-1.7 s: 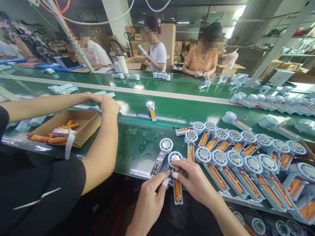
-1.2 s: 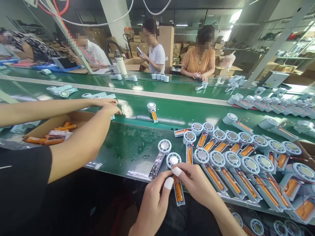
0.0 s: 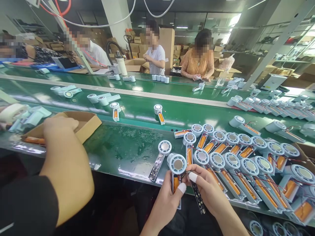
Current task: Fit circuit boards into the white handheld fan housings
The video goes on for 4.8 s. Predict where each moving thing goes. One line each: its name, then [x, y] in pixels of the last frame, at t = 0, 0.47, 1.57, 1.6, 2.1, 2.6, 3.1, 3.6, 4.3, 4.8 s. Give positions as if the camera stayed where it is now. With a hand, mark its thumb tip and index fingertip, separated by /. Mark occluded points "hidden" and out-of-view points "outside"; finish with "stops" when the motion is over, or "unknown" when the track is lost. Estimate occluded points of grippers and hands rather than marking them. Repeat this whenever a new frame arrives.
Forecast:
white fan housing with orange battery: [177, 179] [173, 175] [176, 175] [177, 175] [174, 175] [176, 174] [176, 171] [178, 171] [178, 163] [177, 163]
narrow black circuit board: [197, 194] [192, 176] [186, 186] [186, 185] [187, 183] [188, 187] [183, 185] [181, 188] [180, 173] [179, 172]
left hand: [182, 181]/[180, 170] [172, 172]/[172, 167] unknown
right hand: [189, 173]/[186, 172] [188, 174]/[184, 173] [183, 175]/[184, 193] [183, 176]/[183, 191] [182, 186]/[181, 170] [186, 191]/[186, 172] [184, 188]/[183, 167] [186, 198]/[184, 170] [179, 181]/[181, 161] [179, 181]/[178, 169]

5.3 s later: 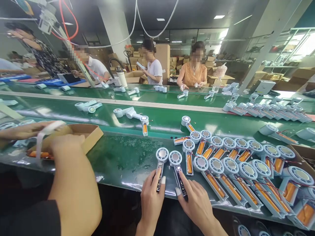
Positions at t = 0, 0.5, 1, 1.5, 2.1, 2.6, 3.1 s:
white fan housing with orange battery: [178, 171] [180, 169] [184, 167] [185, 168] [180, 171] [176, 169] [176, 173]
right hand: [179, 189]/[179, 172] [182, 187]/[179, 170] [185, 184]/[181, 171] [183, 186]/[181, 170] [180, 191]/[180, 178] [178, 189]/[180, 173] [178, 191]/[179, 175]

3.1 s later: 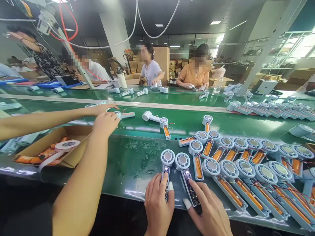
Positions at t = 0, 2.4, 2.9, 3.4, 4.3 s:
white fan housing with orange battery: [187, 178] [240, 124] stops
narrow black circuit board: [190, 189] [244, 128] stops
white fan housing with fitted circuit board: [166, 172] [230, 124] stops
white fan housing with orange battery: [165, 127] [179, 126] [166, 122] [163, 130] [176, 196]
white fan housing with orange battery: [152, 117] [152, 117] [152, 117] [165, 123] [183, 176]
right hand: [190, 199]/[189, 180] [175, 129]/[176, 127] [166, 125]/[167, 122] [159, 131]/[163, 129] [186, 190]/[177, 184]

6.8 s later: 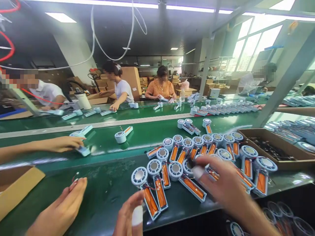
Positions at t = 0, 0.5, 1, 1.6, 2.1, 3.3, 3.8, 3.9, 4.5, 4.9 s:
white fan housing with orange battery: [145, 191] [145, 191] [141, 193] [142, 202] [143, 204] [141, 212] [142, 211] [143, 212] [143, 211] [141, 214]
narrow black circuit board: [192, 165] [119, 222] [123, 214] [118, 228] [121, 222] [131, 222] [130, 221] stops
left hand: [135, 205]/[133, 196] [121, 213]/[123, 205] [125, 224]/[124, 206] [125, 220]/[130, 231] [124, 218]/[128, 217] [132, 217]/[137, 221] [135, 216]/[138, 224] [135, 214]/[137, 215] outside [122, 211]/[121, 197]
right hand: [196, 168]/[193, 163] [161, 197]/[150, 194] [146, 195]/[141, 199] [143, 195]/[140, 199] [146, 202]/[136, 203] [142, 209]/[136, 218] [144, 208]/[141, 219] [144, 209]/[141, 219] [142, 208]/[139, 217] [141, 211]/[135, 220]

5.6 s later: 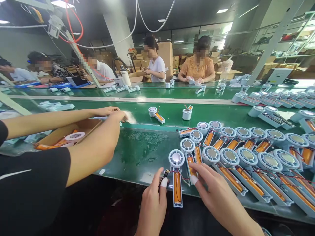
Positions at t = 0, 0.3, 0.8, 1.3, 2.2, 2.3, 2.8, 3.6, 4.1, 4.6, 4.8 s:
left hand: [162, 181]/[163, 169] [162, 180]/[163, 168] [166, 184]/[174, 181] [169, 179]/[173, 177] [170, 177]/[171, 182] [169, 178]/[170, 179] [166, 182]/[169, 173] [168, 179]/[174, 173] [162, 184]/[164, 169] [160, 189]/[174, 174] [159, 190]/[175, 175]
right hand: [196, 177]/[188, 167] [192, 177]/[184, 176] [174, 173]/[170, 172] [176, 177]/[169, 178] [175, 180]/[169, 185] [176, 179]/[169, 182] [179, 173]/[173, 178] [175, 173]/[168, 178] [193, 186]/[185, 173] [188, 174]/[178, 174] [178, 169]/[170, 164]

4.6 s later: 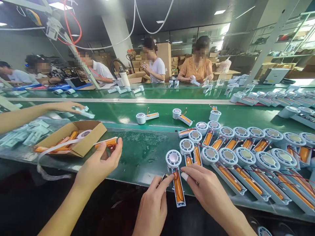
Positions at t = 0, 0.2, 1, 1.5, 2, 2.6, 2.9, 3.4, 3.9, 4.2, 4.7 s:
white fan housing with orange battery: [176, 176] [176, 177] [175, 177] [176, 178] [176, 178] [176, 178] [175, 178] [175, 179] [174, 181] [173, 182] [174, 180]
narrow black circuit board: [164, 180] [164, 181] [163, 178] [165, 175] [164, 178] [164, 183] [163, 184] [168, 179] [167, 181] [161, 186] [160, 182]
left hand: [161, 189]/[174, 174] [160, 191]/[175, 175] [161, 182]/[164, 174] [166, 180]/[171, 173] [168, 177]/[170, 179] [166, 182]/[168, 175] [164, 184]/[168, 175] [165, 186]/[172, 178] [165, 184]/[174, 179] [167, 186]/[175, 185] [166, 180]/[170, 177]
right hand: [188, 174]/[178, 174] [178, 170]/[170, 165] [174, 173]/[169, 173] [175, 174]/[169, 176] [175, 178]/[167, 180] [177, 177]/[172, 181] [178, 173]/[173, 176] [176, 175]/[172, 180] [173, 176]/[169, 176] [171, 181]/[170, 186] [176, 178]/[169, 175]

